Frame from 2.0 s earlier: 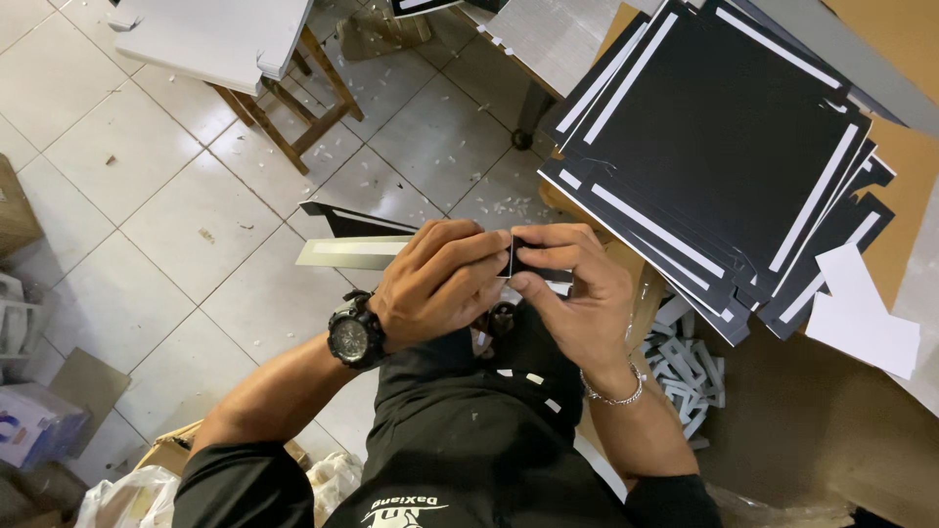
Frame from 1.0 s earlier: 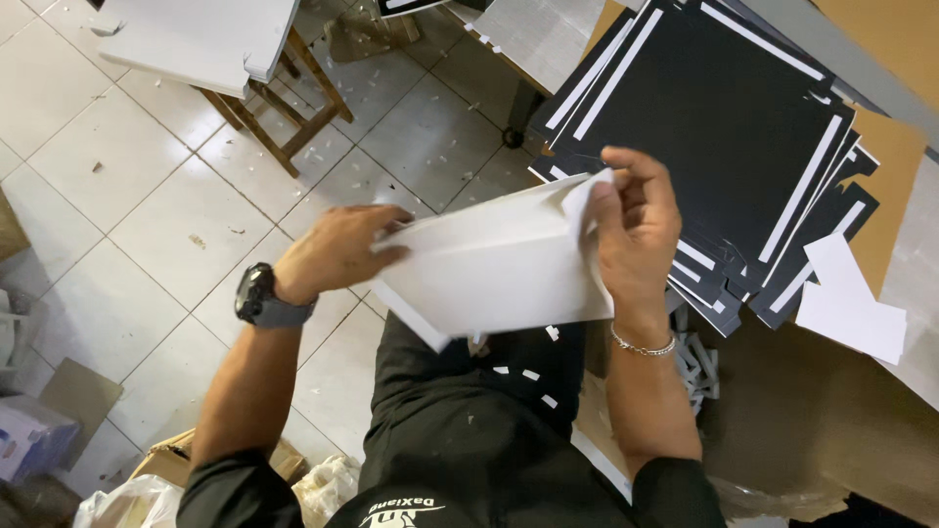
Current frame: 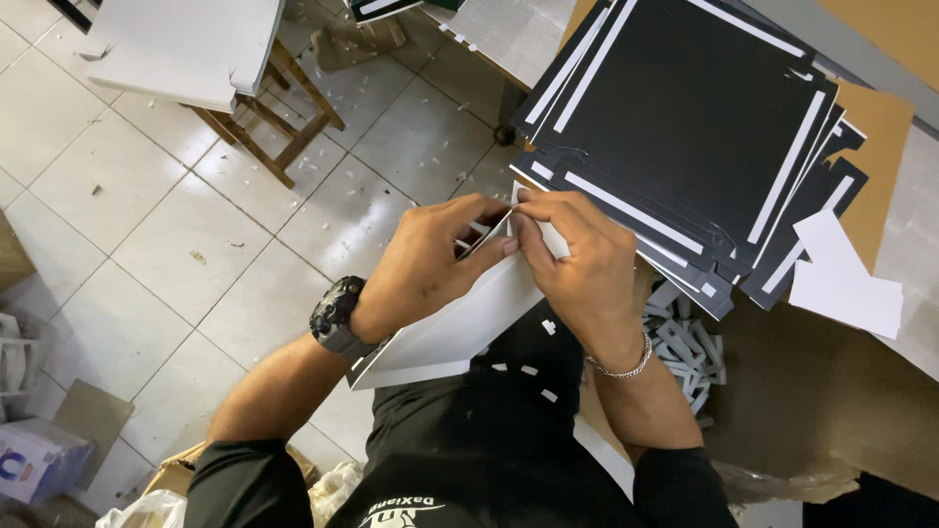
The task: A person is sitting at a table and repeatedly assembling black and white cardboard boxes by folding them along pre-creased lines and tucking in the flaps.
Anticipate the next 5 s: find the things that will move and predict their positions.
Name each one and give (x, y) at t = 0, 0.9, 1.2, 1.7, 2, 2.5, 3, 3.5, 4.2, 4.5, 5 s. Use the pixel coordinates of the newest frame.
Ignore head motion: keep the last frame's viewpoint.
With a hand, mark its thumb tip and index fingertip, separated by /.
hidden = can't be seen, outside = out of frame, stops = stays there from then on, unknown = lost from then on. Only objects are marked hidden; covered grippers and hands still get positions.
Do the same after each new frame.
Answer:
black and white folded cardboard box: (472, 305) (481, 284) (469, 260) (481, 293) (481, 296) (485, 303) (487, 308) (489, 309) (486, 295) (481, 291) (472, 290)
left hand: (510, 243)/(510, 215) (499, 232)/(510, 204) (458, 210)/(474, 173) (470, 218)/(491, 202) (490, 248)/(496, 222) (483, 274)/(471, 248) (487, 294)/(483, 273) (482, 289)/(489, 260) (494, 285)/(494, 268) (493, 269)/(495, 253) (488, 272)/(484, 255)
right hand: (513, 212)/(512, 208) (543, 210)/(546, 221) (553, 250)/(561, 260) (496, 215)/(514, 215) (491, 218)/(509, 217) (489, 239)/(493, 233) (501, 253)/(506, 250) (514, 246)/(513, 248) (511, 240)/(508, 240) (508, 242)/(503, 235) (519, 261)/(496, 237)

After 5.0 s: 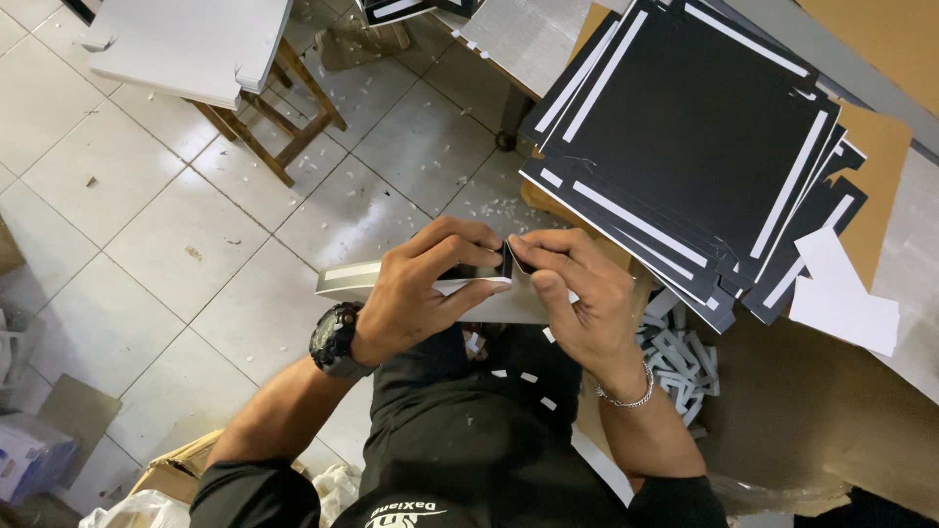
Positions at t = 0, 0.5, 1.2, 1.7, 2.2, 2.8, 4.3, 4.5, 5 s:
black and white folded cardboard box: (487, 296) (484, 298) (484, 309) (468, 326) (468, 324) (452, 275) (476, 318) stops
left hand: (502, 278)/(499, 261) (503, 284)/(498, 269) (504, 291)/(496, 273) (501, 289)/(488, 259) (502, 272)/(496, 243) (321, 183)/(328, 168) (491, 252)/(505, 226) (494, 242)/(506, 215) (495, 252)/(509, 222)
right hand: (537, 268)/(511, 244) (515, 273)/(511, 244) (509, 281)/(501, 254) (485, 276)/(495, 249) (482, 273)/(500, 242) (577, 196)/(596, 157) (514, 223)/(515, 229) stops

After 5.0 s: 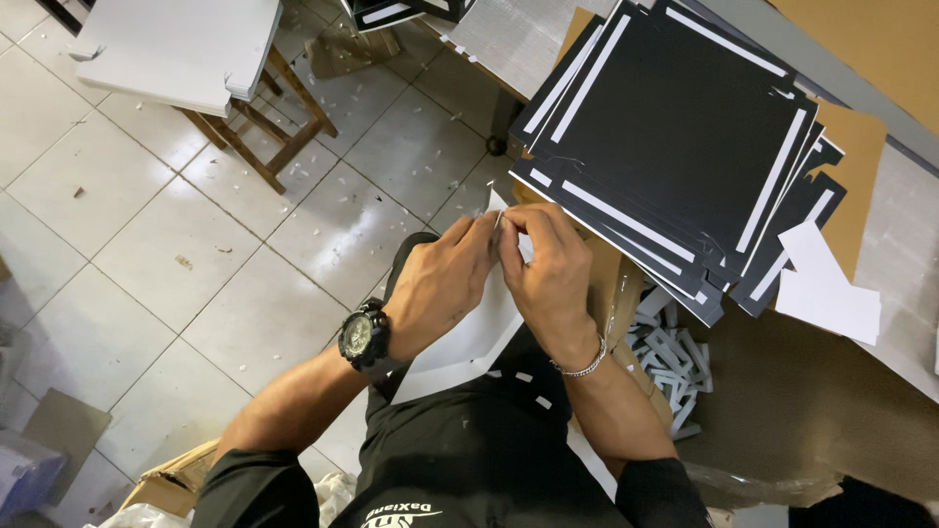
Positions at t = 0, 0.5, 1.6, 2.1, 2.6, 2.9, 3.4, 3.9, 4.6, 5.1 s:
black and white folded cardboard box: (469, 323) (470, 323) (465, 317) (474, 263) (475, 290) (476, 284) (484, 280) (483, 277) (481, 284) (477, 283)
left hand: (486, 251)/(499, 222) (483, 246)/(498, 217) (480, 245)/(496, 218) (463, 256)/(474, 223) (461, 241)/(487, 221) (467, 236)/(489, 212) (484, 255)/(507, 217) (495, 274)/(505, 243) (504, 280)/(511, 248) (504, 278)/(516, 248)
right hand: (504, 216)/(506, 221) (502, 219)/(503, 222) (512, 220)/(515, 226) (519, 223)/(524, 175) (508, 230)/(503, 229) (488, 244)/(495, 222) (511, 232)/(514, 223) (523, 262)/(517, 239) stops

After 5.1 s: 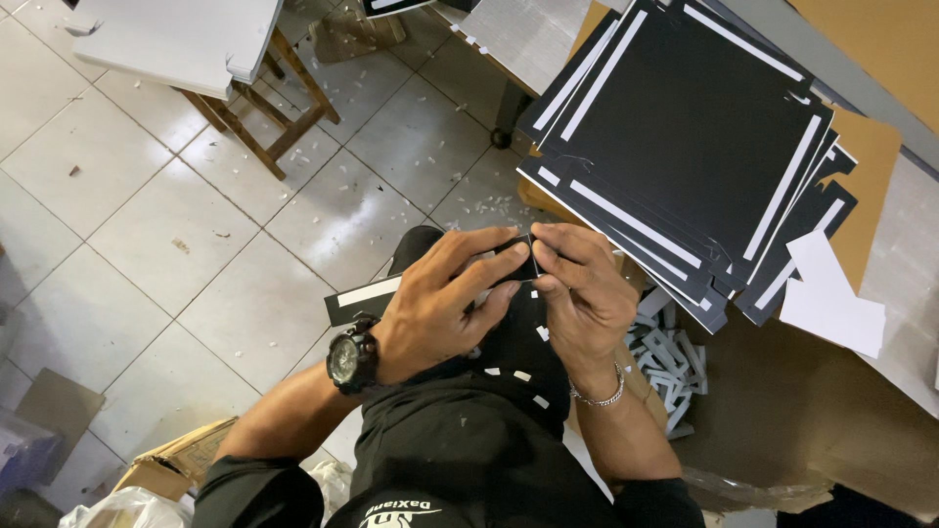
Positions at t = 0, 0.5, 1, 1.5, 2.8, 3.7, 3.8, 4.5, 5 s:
black and white folded cardboard box: (484, 286) (478, 297) (470, 270) (469, 271) (480, 326) (474, 318) (478, 321) (474, 307) (484, 325)
left hand: (512, 281)/(526, 252) (506, 259)/(514, 252) (391, 171)/(388, 167) (335, 199)/(345, 188) (519, 241)/(531, 210) (520, 256)/(541, 205) (520, 254)/(540, 204) (498, 239)/(533, 216) (495, 236)/(515, 236)
right hand: (534, 271)/(533, 245) (518, 256)/(519, 235) (598, 233)/(619, 194) (608, 216)/(600, 209) (531, 218)/(535, 220) (541, 225)/(545, 230) (544, 226)/(544, 233) (525, 255)/(528, 236) (530, 247)/(530, 253)

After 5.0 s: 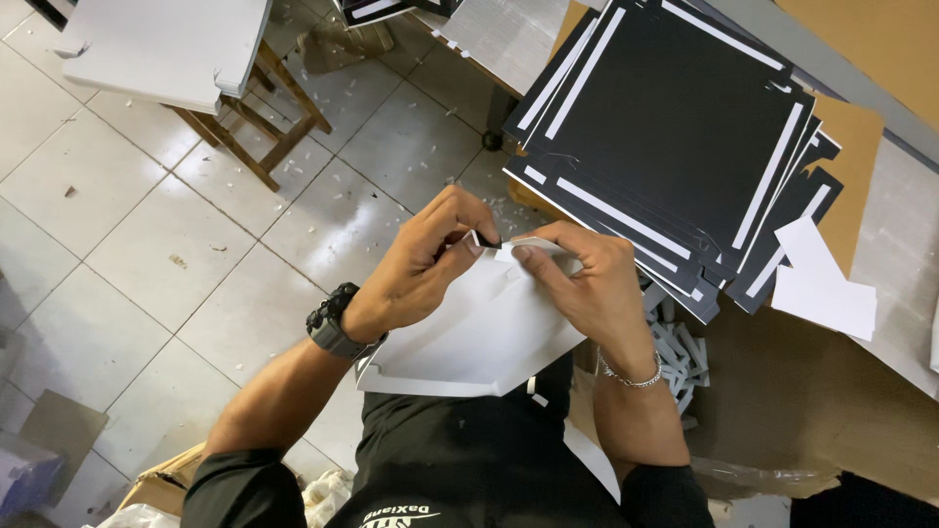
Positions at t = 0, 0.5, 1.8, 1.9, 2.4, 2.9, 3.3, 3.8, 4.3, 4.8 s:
black and white folded cardboard box: (472, 323) (495, 322) (500, 332) (500, 329) (506, 312) (491, 312) (491, 313) (491, 319) (489, 331) (486, 338)
left hand: (479, 234)/(499, 234) (482, 274)/(498, 270) (477, 265)/(492, 262) (481, 275)/(496, 269) (504, 281)/(491, 256) (505, 283)/(493, 267) (499, 286)/(494, 272) (497, 284)/(497, 277) (501, 285)/(497, 272) (507, 293)/(505, 278)
right hand: (514, 244)/(515, 250) (513, 253)/(518, 258) (516, 253)/(519, 266) (514, 254)/(521, 266) (523, 247)/(524, 243) (520, 265)/(506, 259) (513, 275)/(499, 261) (511, 277)/(501, 262) (497, 279)/(499, 264) (498, 280)/(507, 270)

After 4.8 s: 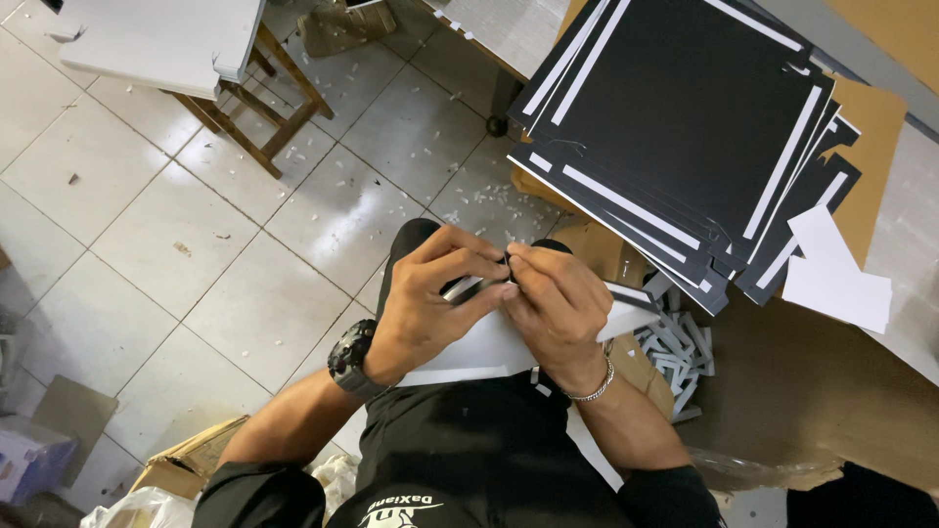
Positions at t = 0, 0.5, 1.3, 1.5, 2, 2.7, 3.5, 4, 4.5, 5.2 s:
black and white folded cardboard box: (487, 331) (454, 307) (301, 96) outside outside outside outside stops
flat black box blank with white strips: (690, 107) (690, 107) (690, 107) (690, 107) (690, 107) (690, 107) (687, 106) (690, 98) (702, 89) (714, 82)
left hand: (509, 286)/(507, 271) (469, 281)/(459, 239) (243, 195)/(223, 172) (236, 71)/(200, 32) outside unknown
right hand: (499, 274)/(509, 262) (516, 225)/(508, 210) (470, 195)/(470, 158) (512, 194)/(512, 167) (618, 196)/(612, 179) (652, 219)/(685, 176) (644, 228)/(657, 196) (693, 191)/(697, 186) (686, 177)/(727, 128) (663, 213)/(671, 176)

